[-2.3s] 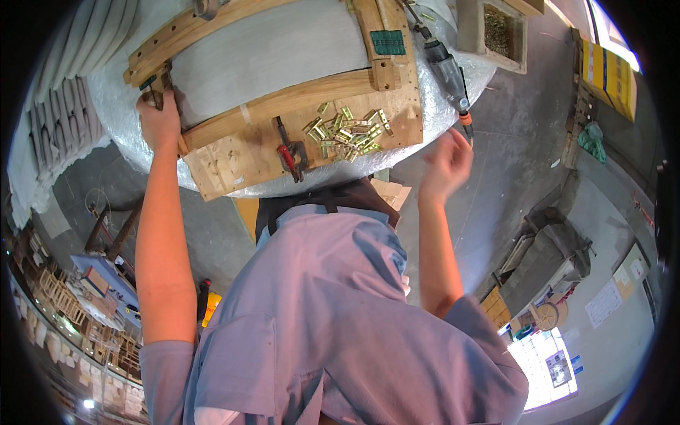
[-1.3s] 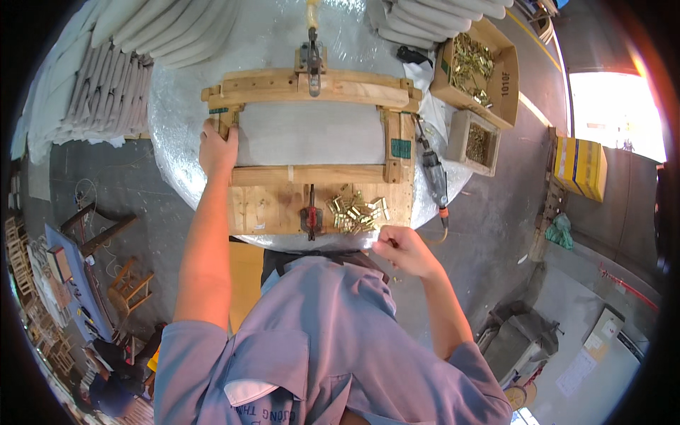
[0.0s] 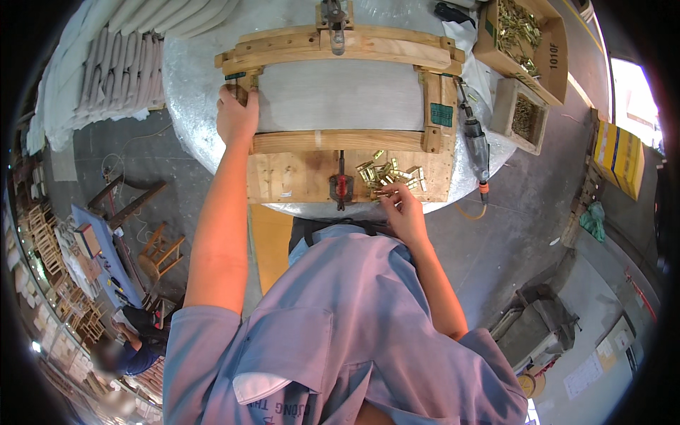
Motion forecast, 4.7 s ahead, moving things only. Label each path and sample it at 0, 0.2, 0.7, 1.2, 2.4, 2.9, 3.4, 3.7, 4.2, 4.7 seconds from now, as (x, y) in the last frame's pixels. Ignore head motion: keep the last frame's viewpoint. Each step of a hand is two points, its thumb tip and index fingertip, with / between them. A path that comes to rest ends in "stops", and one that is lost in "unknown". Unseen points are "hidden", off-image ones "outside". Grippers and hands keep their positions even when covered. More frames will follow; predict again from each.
right hand: (382, 198)/(386, 196) (376, 195)/(379, 194) (352, 225)/(355, 219) (291, 201)/(292, 196) (444, 191)/(441, 190) (436, 178)/(436, 178) stops

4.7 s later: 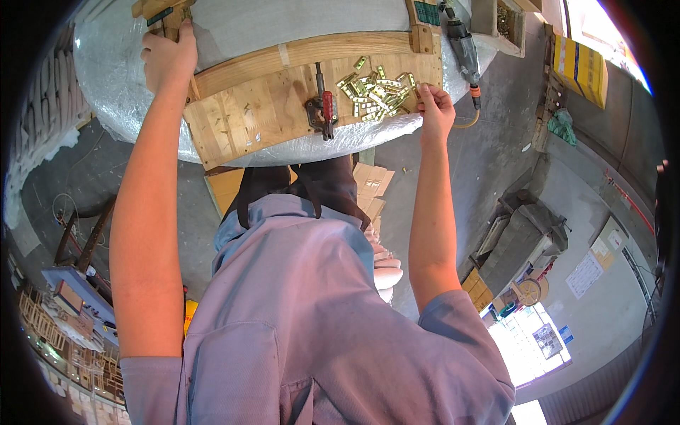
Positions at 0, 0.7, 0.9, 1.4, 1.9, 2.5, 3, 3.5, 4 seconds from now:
right hand: (424, 86)/(425, 89) (420, 86)/(425, 90) (420, 86)/(425, 91) (419, 86)/(424, 92) (419, 86)/(424, 92) (424, 86)/(427, 93) (445, 109)/(433, 116) (418, 107)/(415, 108) (416, 90)/(414, 95)

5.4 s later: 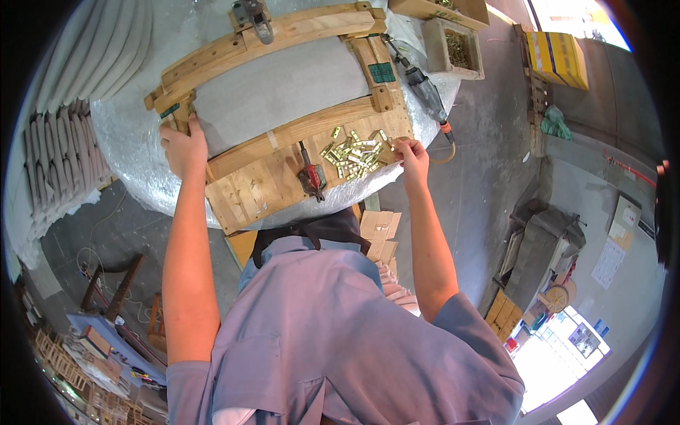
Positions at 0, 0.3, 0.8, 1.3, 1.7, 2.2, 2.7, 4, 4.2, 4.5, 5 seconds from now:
yellow-handled toggle clamp: (254, 14) (254, 14) (254, 14) (254, 14) (254, 14) (254, 14) (254, 14) (254, 14) (254, 14) (254, 14) (272, 5)
right hand: (399, 140)/(400, 145) (395, 139)/(400, 146) (393, 141)/(399, 148) (394, 141)/(399, 147) (393, 142)/(398, 148) (394, 142)/(399, 148) (393, 143)/(399, 148) (415, 137)/(406, 140) (410, 115)/(394, 126) outside outside

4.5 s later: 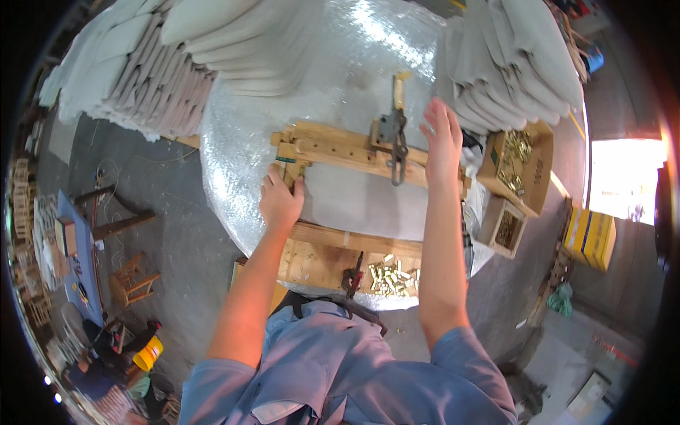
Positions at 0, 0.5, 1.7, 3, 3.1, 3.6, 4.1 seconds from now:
curved wooden template bar: (370, 156) (370, 156) (385, 174) (242, 195) (238, 190) (235, 213) (235, 213)
left hand: (299, 180)/(271, 166) (302, 181)/(273, 168) (351, 198)/(341, 171) (233, 210)/(232, 214) (231, 207)/(221, 199) (348, 252)/(355, 236) (360, 247)/(359, 235)
right hand: (444, 107)/(434, 102) (378, 49)/(388, 59) (366, 309)/(366, 302) (341, 290)/(342, 292) (347, 296)/(348, 298) (339, 282)/(345, 279) (338, 282)/(342, 281)

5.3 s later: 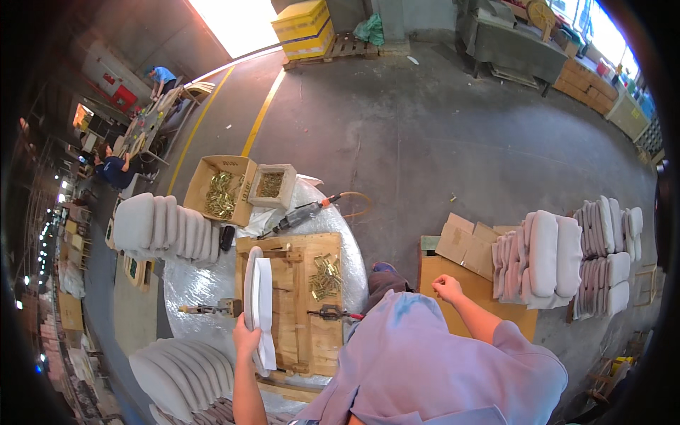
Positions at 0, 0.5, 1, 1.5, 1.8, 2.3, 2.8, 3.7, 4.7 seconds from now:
grey upholstered cushion panel: (258, 303) (228, 303) (138, 343) (135, 298) (195, 291) (185, 285) stops
grey upholstered cushion panel: (157, 385) (157, 385) (157, 385) (157, 385) (157, 385) (157, 385) (157, 385) (123, 368) (287, 278)
left hand: (258, 329)/(245, 314) (214, 343)/(212, 332) (173, 400)/(167, 390) (283, 356)/(282, 352) (301, 361)/(301, 358) (290, 350)/(290, 346) (226, 403)/(228, 399) (143, 402)/(139, 406) (281, 352)/(249, 359)
right hand: (432, 286)/(435, 287) (328, 314)/(322, 300) (197, 320)/(199, 322) (153, 283)/(164, 283) (214, 274)/(226, 271) (199, 279)/(211, 276) (224, 260)/(228, 264) (345, 243)/(339, 249) (283, 248)/(280, 258)

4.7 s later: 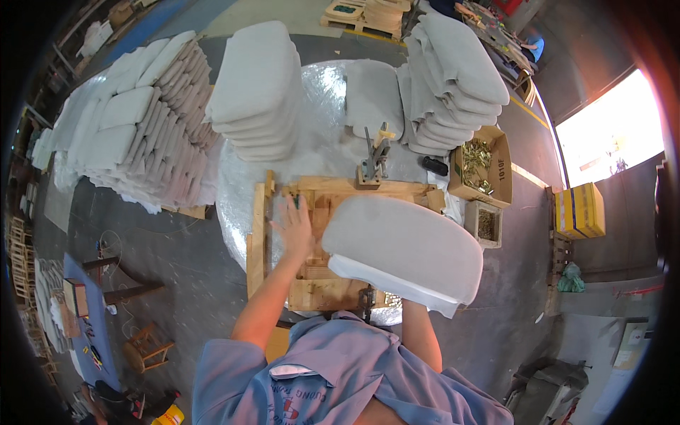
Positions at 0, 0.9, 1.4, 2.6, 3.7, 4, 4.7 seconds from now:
grey upholstered cushion panel: (402, 250) (374, 221) (390, 225) (408, 218) (372, 221) stops
wooden jig flap with green hinges: (436, 201) (436, 201) (436, 201) (436, 212) (426, 214) (429, 215) (431, 221)
left hand: (309, 235)/(299, 197) (289, 225)/(285, 222) (346, 270)/(333, 254) (419, 208)/(412, 196) (318, 191)/(312, 180) (327, 186)/(319, 176) (328, 186)/(320, 174)
right hand: (439, 254)/(422, 242) (446, 220)/(433, 217) (429, 229)/(423, 227) (433, 215)/(428, 224) (406, 231)/(427, 213) (409, 235)/(429, 216) (390, 287)/(408, 278)

